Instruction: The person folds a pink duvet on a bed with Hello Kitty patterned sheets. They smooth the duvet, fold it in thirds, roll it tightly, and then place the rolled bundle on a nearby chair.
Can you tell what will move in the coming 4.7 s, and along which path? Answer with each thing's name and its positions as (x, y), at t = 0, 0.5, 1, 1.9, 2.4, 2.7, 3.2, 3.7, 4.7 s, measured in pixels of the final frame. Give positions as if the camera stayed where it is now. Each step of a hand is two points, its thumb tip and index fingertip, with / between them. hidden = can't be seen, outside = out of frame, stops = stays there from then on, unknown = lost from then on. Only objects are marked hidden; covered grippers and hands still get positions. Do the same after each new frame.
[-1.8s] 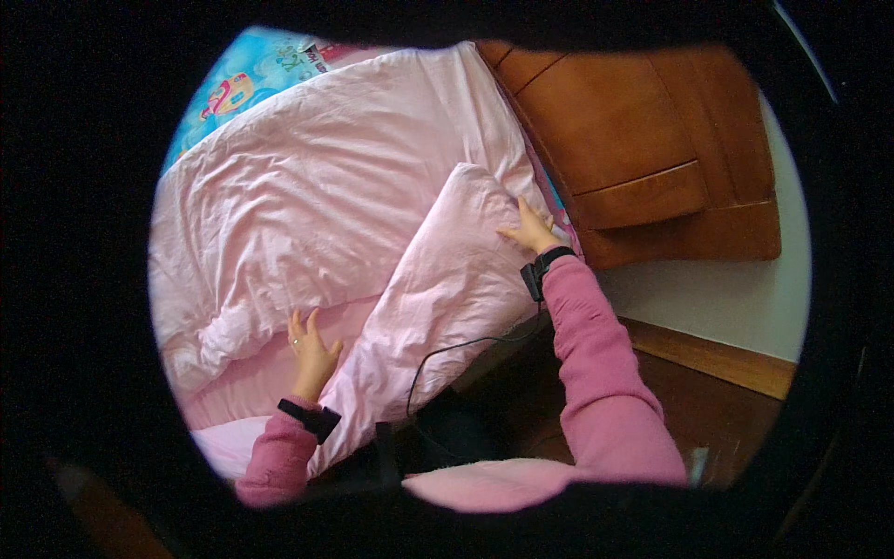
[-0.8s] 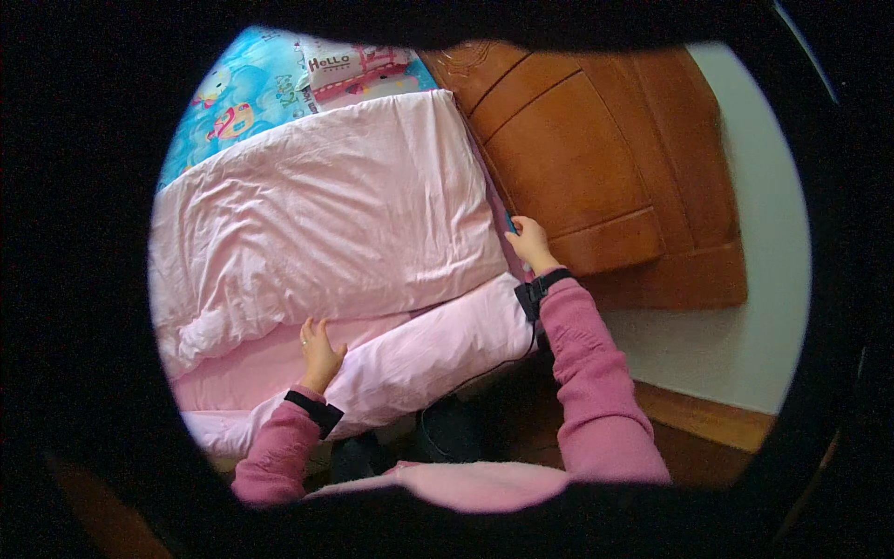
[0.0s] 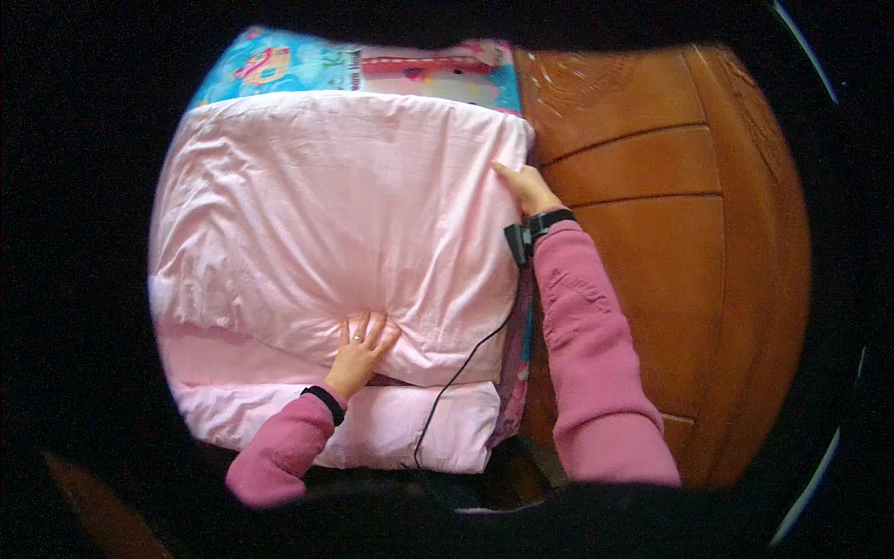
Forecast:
pink duvet: (335, 259) (280, 253) (235, 235) (178, 285) (193, 337) (282, 300) (299, 311) (308, 266) (364, 320)
left hand: (373, 360)/(399, 330) (393, 332)/(415, 304) (406, 330)/(427, 299) (372, 298)/(357, 265) (287, 358)/(276, 336) (229, 408)/(213, 376) (195, 382)/(188, 365) (166, 242)/(159, 227) (321, 394)/(334, 387)
right hand: (493, 163)/(496, 170) (544, 83)/(550, 80) (531, 100)/(555, 90) (473, 187)/(460, 141) (489, 251)/(493, 242) (459, 383)/(472, 354) (480, 417)/(482, 401) (508, 218)/(505, 192) (510, 401)/(517, 391)

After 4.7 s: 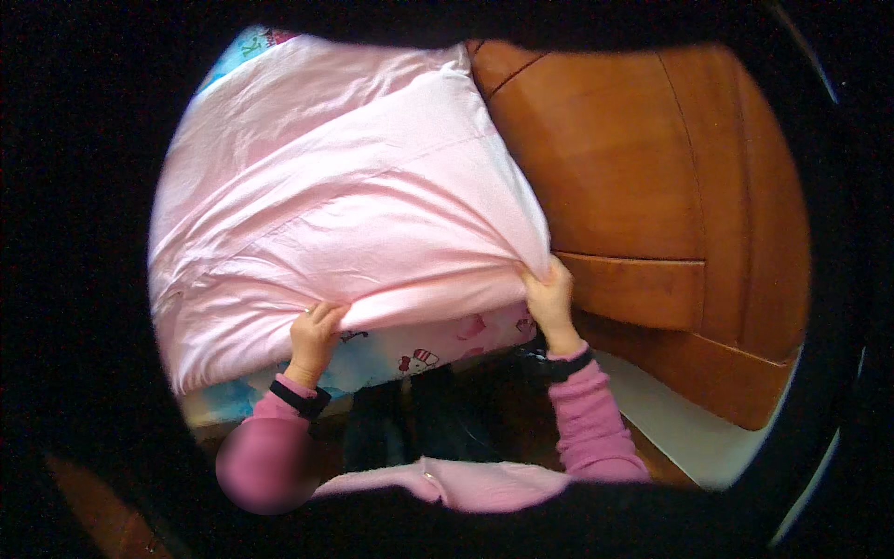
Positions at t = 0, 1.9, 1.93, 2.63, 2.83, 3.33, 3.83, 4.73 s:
pink duvet: (342, 217) (230, 260) (224, 261) (206, 241) stops
left hand: (334, 323)/(344, 310) (327, 339)/(319, 318) (317, 342)/(308, 322) (162, 374)/(160, 371) (154, 390)/(152, 388) (130, 423)/(128, 421) (114, 425)/(113, 423) (97, 429)/(96, 427)
right hand: (519, 265)/(524, 255) (477, 283)/(487, 264) (478, 280)/(487, 263) (285, 285)/(287, 260) (244, 291)/(244, 266) (172, 323)/(170, 308) (115, 371)/(114, 361) (93, 374)/(92, 367)

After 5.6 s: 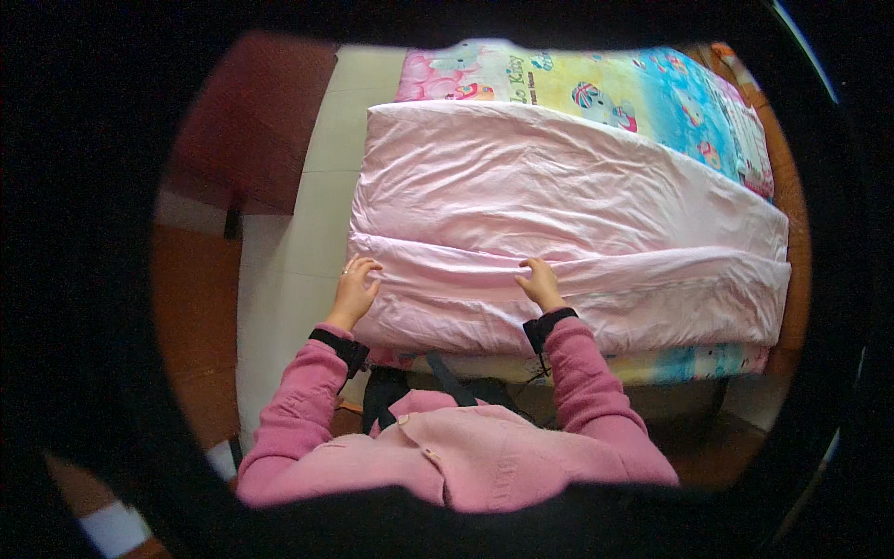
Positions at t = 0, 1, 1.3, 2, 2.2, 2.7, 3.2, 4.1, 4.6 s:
pink duvet: (538, 238) (519, 244) (522, 258) (499, 227) (499, 231) (536, 231) (521, 207) (474, 221) (477, 218)
left hand: (377, 283)/(378, 269) (378, 364)/(400, 355) (373, 285)/(382, 276) (368, 130)/(375, 127) (375, 128)/(380, 122) (392, 113)/(396, 128) (391, 73)/(394, 89) (397, 109)/(404, 110) (395, 104)/(400, 107)
right hand: (516, 278)/(522, 265) (463, 370)/(494, 355) (456, 423)/(492, 418) (388, 313)/(409, 325) (380, 277)/(399, 291) (372, 261)/(364, 277) (350, 218)/(360, 232) (371, 236)/(369, 254) (367, 246)/(375, 252)

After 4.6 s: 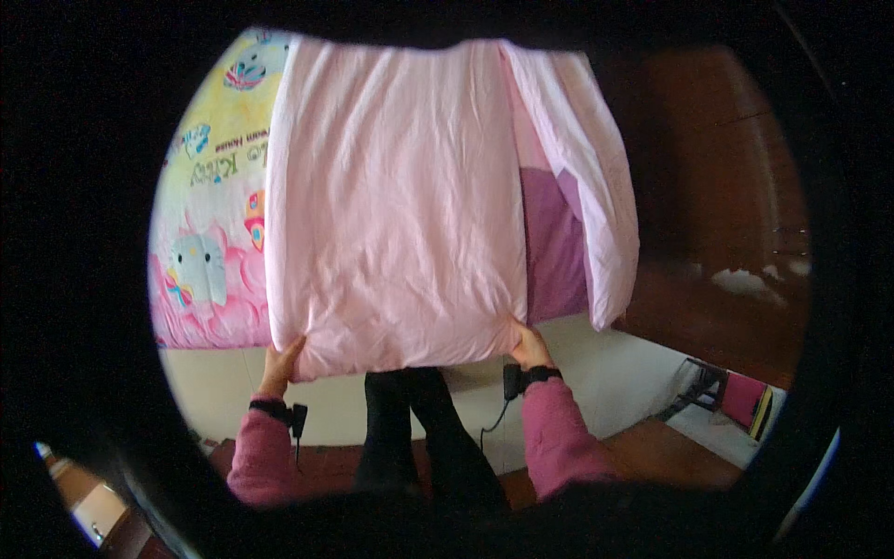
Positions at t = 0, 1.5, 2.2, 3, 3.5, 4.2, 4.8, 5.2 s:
pink duvet: (433, 196) (505, 148) (451, 154) (467, 130) (464, 165) (446, 174) (434, 182) (437, 124)
left hand: (301, 339)/(299, 331) (601, 286)/(581, 266) (434, 321)/(420, 302) (477, 330)/(460, 319) (493, 341)/(473, 330) (419, 338)/(403, 329) (306, 316)/(292, 309) (310, 316)/(288, 306)
right hand: (508, 321)/(506, 311) (600, 327)/(612, 301) (556, 316)/(572, 299) (577, 340)/(577, 332) (584, 323)/(568, 323) (591, 326)/(600, 332) (512, 324)/(524, 287) (468, 327)/(475, 302)

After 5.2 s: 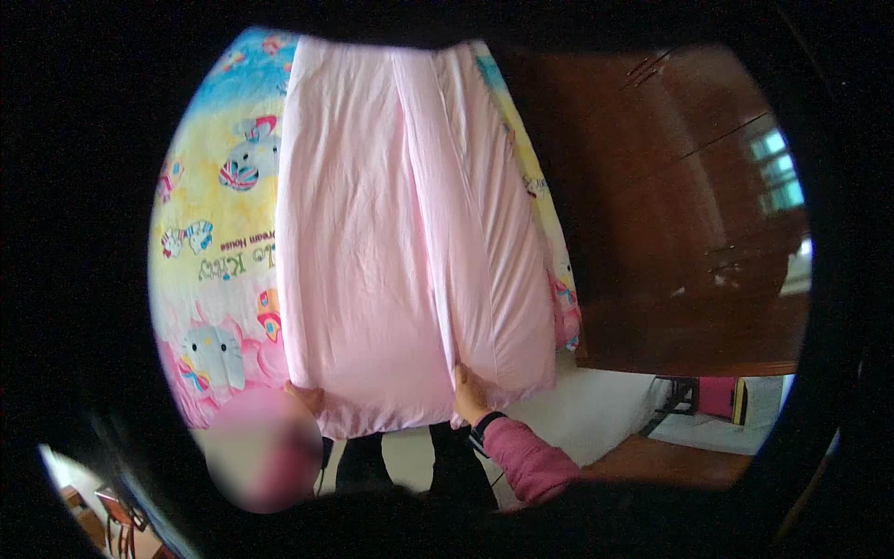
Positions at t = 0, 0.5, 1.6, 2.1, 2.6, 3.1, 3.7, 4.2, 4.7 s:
pink duvet: (412, 224) (422, 175) (436, 225) (425, 270) (441, 271) (281, 210) stops
left hand: (318, 392)/(296, 385) (388, 388)/(378, 379) (481, 383)/(467, 378) (406, 388)/(391, 388) (428, 392)/(413, 389) (430, 395)/(401, 384) (620, 312)/(613, 292) (599, 235)/(587, 219) (541, 115)/(533, 111)
right hand: (455, 386)/(458, 365) (494, 394)/(492, 379) (524, 367)/(525, 356) (528, 372)/(511, 382) (551, 378)/(540, 376) (561, 374)/(553, 377) (677, 297)/(672, 300) (674, 200)/(668, 203) (582, 76)/(578, 78)

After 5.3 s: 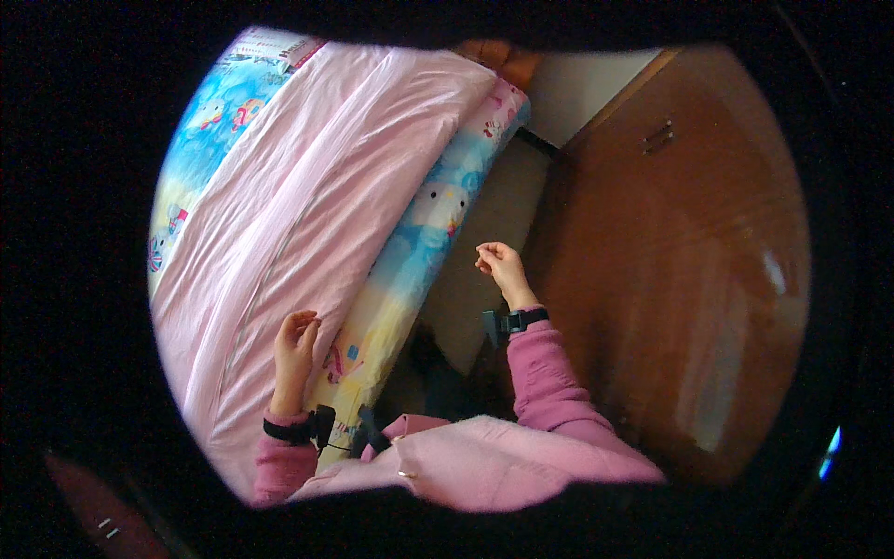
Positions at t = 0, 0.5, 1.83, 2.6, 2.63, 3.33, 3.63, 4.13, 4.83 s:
pink duvet: (293, 217) (293, 217) (293, 217) (403, 84) (404, 80) (411, 93) (395, 90) (381, 83) (387, 67)
left hand: (315, 325)/(314, 318) (336, 239)/(334, 233) (401, 88)/(393, 85) (398, 68)/(387, 70) (399, 63)/(389, 65) (417, 71)/(405, 71) (394, 56)/(380, 56) (347, 52)/(334, 52) (343, 33)/(338, 36)
right hand: (481, 250)/(477, 250) (487, 166)/(483, 166) (506, 91)/(505, 92) (486, 101)/(488, 102) (488, 99)/(490, 101) (504, 108)/(506, 107) (483, 87)/(480, 80) (437, 72)/(441, 65) (432, 70)/(436, 68)

